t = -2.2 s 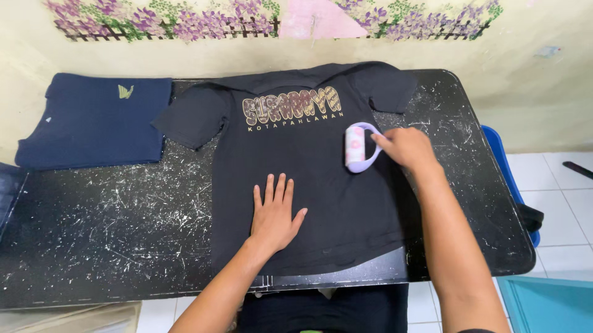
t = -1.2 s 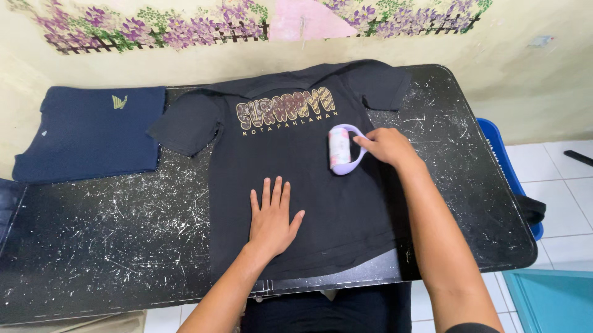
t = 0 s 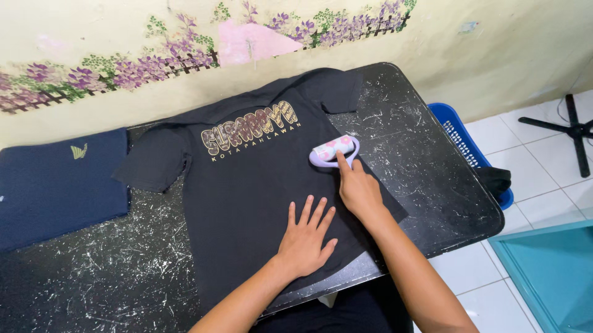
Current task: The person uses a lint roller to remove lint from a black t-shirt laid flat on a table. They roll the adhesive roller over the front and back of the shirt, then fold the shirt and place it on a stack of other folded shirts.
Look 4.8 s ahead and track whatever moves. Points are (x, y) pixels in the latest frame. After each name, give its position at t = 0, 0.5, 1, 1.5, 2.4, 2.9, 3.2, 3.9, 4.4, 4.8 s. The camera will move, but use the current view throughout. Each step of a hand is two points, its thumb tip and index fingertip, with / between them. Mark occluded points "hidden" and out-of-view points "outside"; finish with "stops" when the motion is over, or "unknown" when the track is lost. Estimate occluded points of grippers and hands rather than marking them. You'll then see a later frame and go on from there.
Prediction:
lilac lint roller: (335, 150) (363, 197) (338, 153) (379, 212) (386, 221) (350, 196) (367, 234) (326, 218) (317, 234) (295, 214)
right hand: (342, 172)/(340, 151) (372, 226)/(369, 209) (345, 173)/(342, 158) (390, 243)/(386, 225) (398, 253)/(393, 234) (359, 224)/(356, 207) (380, 268)/(375, 247) (334, 249)/(332, 231) (327, 267)/(326, 247) (301, 243)/(299, 225)

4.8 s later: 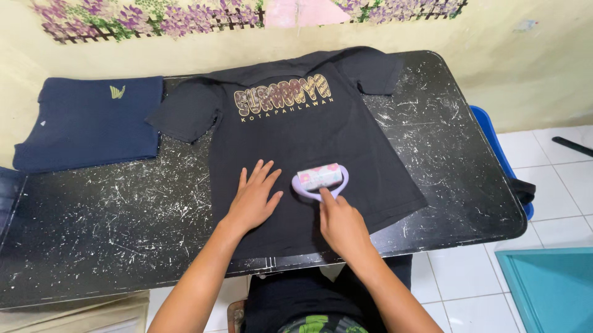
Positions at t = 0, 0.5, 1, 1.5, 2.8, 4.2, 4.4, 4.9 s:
lilac lint roller: (320, 179) (296, 216) (268, 174) (264, 220) (230, 226) (304, 210) (330, 203) (315, 151)
left hand: (280, 194)/(278, 171) (259, 186)/(258, 164) (222, 184)/(224, 167) (216, 180)/(220, 167) (199, 171)/(207, 160) (231, 187)/(231, 170) (248, 191)/(246, 172) (304, 221)/(298, 182)
right hand: (322, 206)/(322, 190) (302, 246)/(302, 231) (270, 197)/(272, 189) (270, 248)/(270, 237) (244, 253)/(241, 239) (327, 215)/(319, 210) (352, 208)/(345, 202) (331, 172)/(328, 151)

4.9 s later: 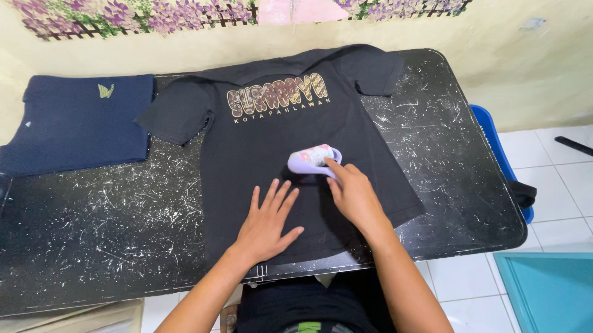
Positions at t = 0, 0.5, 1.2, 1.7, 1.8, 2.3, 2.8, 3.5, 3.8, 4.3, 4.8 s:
lilac lint roller: (314, 158) (322, 147) (332, 180) (329, 155) (330, 168) (336, 186) (314, 139) (320, 182) (311, 161) (314, 167) (335, 208)
left hand: (301, 230)/(296, 190) (304, 241)/(309, 209) (302, 241)/(301, 203) (302, 241)/(304, 205) (302, 239)/(303, 204) (302, 202)/(301, 163) (300, 201)/(278, 157) (281, 186)/(278, 153) (282, 184)/(277, 153) (284, 183)/(279, 151) (298, 190)/(303, 165)
right hand: (330, 179)/(327, 158) (326, 171)/(324, 154) (337, 208)/(336, 189) (331, 181)/(331, 163) (336, 196)/(335, 177) (341, 217)/(341, 197) (315, 161)/(317, 149) (326, 212)/(324, 193) (317, 187)/(315, 171) (320, 195)/(318, 178) (343, 242)/(341, 222)

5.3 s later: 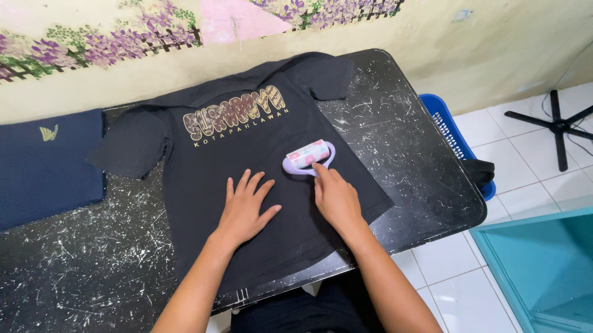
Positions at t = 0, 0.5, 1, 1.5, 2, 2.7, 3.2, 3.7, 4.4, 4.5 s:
lilac lint roller: (309, 155) (337, 194) (319, 145) (320, 140) (350, 182) (370, 204) (333, 151) (322, 131) (374, 198) (375, 190)
left hand: (278, 207)/(271, 181) (290, 191)/(281, 171) (295, 196)/(292, 168) stops
right hand: (317, 180)/(315, 166) (347, 226)/(344, 208) (327, 166)/(326, 153) (329, 162)/(328, 151) (360, 211)/(358, 196) (383, 236)/(381, 219) (343, 174)/(340, 160) (331, 151)/(328, 138) (390, 227)/(384, 211) (390, 216)/(387, 200)

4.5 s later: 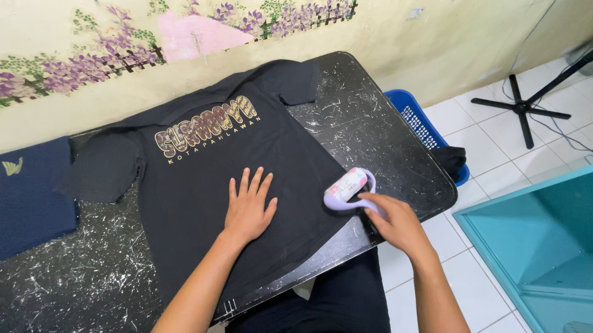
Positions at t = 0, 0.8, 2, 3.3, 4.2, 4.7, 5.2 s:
lilac lint roller: (348, 187) (352, 132) stops
black printed t-shirt: (233, 172) (233, 172) (224, 174) (311, 123) (171, 222) (191, 249) (200, 247)
right hand: (366, 210)/(361, 194) (360, 152)/(360, 140) (322, 171)/(325, 165) (449, 124)/(449, 112) (195, 176)/(187, 146) (209, 165)/(205, 155) (223, 174)/(211, 160)

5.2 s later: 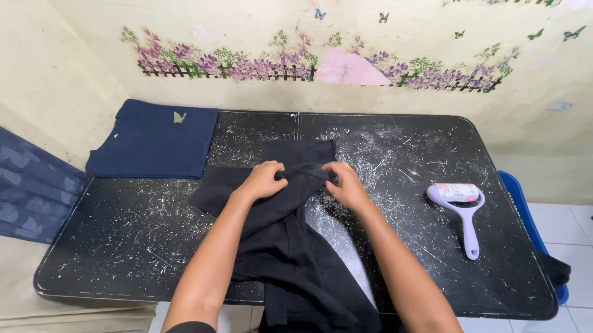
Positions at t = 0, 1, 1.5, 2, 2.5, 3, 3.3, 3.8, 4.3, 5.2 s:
lilac lint roller: (457, 193) (457, 193) (457, 193) (457, 193) (457, 193) (457, 193) (457, 193) (457, 193) (457, 193) (475, 204)
black printed t-shirt: (283, 236) (302, 229) (352, 201) (324, 237) (327, 241) (323, 243) (323, 238) (332, 239) (333, 234) (332, 225)
left hand: (285, 182)/(284, 170) (335, 199)/(333, 184) (247, 60)/(234, 55) (275, 154)/(270, 151) (267, 155)/(261, 152) (259, 156)/(252, 153) (258, 153)/(250, 147) (357, 158)/(356, 147) (354, 159)/(351, 143) (430, 193)/(439, 186)
right hand: (327, 184)/(323, 170) (416, 169)/(424, 166) (565, 69)/(575, 70) (375, 153)/(381, 150) (375, 166)/(385, 164) (378, 161)/(391, 159) (387, 150)/(398, 151) (404, 164)/(407, 158) (418, 149)/(429, 144) (473, 227)/(504, 204)

